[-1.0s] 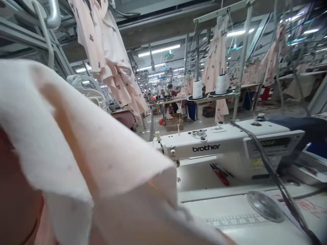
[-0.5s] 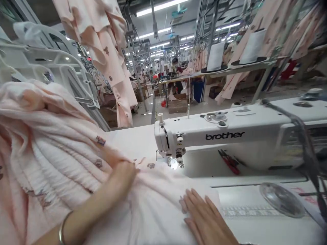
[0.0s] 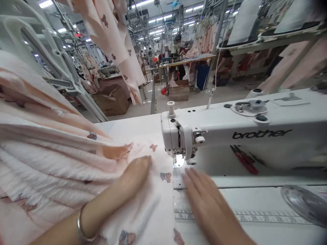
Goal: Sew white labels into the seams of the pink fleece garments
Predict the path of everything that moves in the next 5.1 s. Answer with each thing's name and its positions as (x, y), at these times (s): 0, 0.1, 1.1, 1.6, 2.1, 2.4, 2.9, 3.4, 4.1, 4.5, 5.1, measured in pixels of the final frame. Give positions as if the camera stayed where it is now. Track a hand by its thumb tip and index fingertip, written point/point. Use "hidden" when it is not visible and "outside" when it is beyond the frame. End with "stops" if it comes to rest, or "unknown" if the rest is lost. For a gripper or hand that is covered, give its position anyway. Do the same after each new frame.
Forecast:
pink fleece garment with bear print: (87, 174) (89, 175) (90, 169) (90, 169) (90, 169) (90, 169) (90, 169) (97, 168) (105, 168) stops
small white label: hidden hidden hidden (78, 87) (180, 187) (178, 189) (177, 189) (175, 181) (173, 174) stops
left hand: (148, 159)/(150, 162) (157, 166)/(161, 165) (86, 91)/(83, 89) (87, 85)/(89, 83) (181, 194)/(181, 207) (179, 188)/(175, 185) (176, 183)/(171, 185) (166, 165)/(164, 168) (174, 170)/(171, 174) stops
right hand: (186, 191)/(181, 174) (172, 220)/(167, 203) unknown

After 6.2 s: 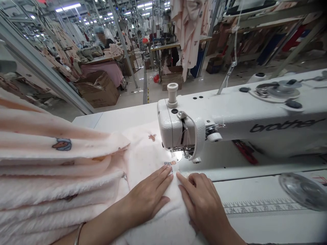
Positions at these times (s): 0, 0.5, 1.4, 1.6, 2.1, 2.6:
pink fleece garment with bear print: (87, 178) (87, 179) (89, 167) (91, 166) stops
small white label: (172, 171) (172, 170) (173, 161) (172, 160) (169, 158) (169, 158)
left hand: (168, 197)/(177, 176) (167, 197)/(176, 176) (165, 187)/(174, 169) (164, 184)/(174, 167) (164, 180)/(172, 165) (165, 178)/(172, 165)
right hand: (184, 185)/(178, 173) (185, 185)/(178, 174) (185, 155)/(179, 151) (179, 184)/(177, 162) (178, 183)/(174, 158) (185, 181)/(175, 160)

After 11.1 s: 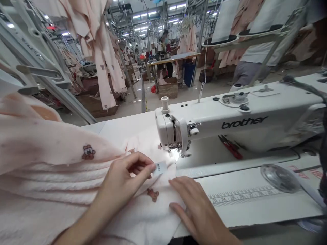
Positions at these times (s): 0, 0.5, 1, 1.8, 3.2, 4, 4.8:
pink fleece garment with bear print: (82, 180) (95, 177) (102, 171) (105, 168) (102, 170) (102, 167) (108, 163)
small white label: (159, 168) (166, 166) (171, 165) (171, 165) (171, 165) (170, 161) (169, 157)
left hand: (158, 168)/(156, 170) (162, 163)/(163, 165) (169, 161)/(169, 165) (168, 163)/(167, 165) (169, 189)/(174, 169) (167, 181)/(173, 166) (165, 175)/(171, 163)
right hand: (177, 198)/(172, 185) (180, 186)/(182, 194) (177, 189)/(178, 168) (178, 189)/(176, 169) (178, 188)/(177, 170) (184, 156)/(174, 151) (189, 169)/(173, 158)

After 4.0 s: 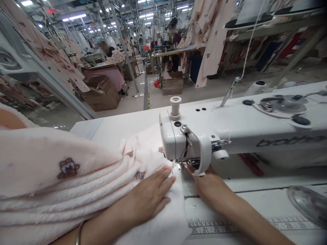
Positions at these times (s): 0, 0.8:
pink fleece garment with bear print: (87, 187) (93, 181)
left hand: (170, 199)/(177, 179) (167, 190)/(175, 175)
right hand: (191, 168)/(178, 160) (196, 185)/(177, 169)

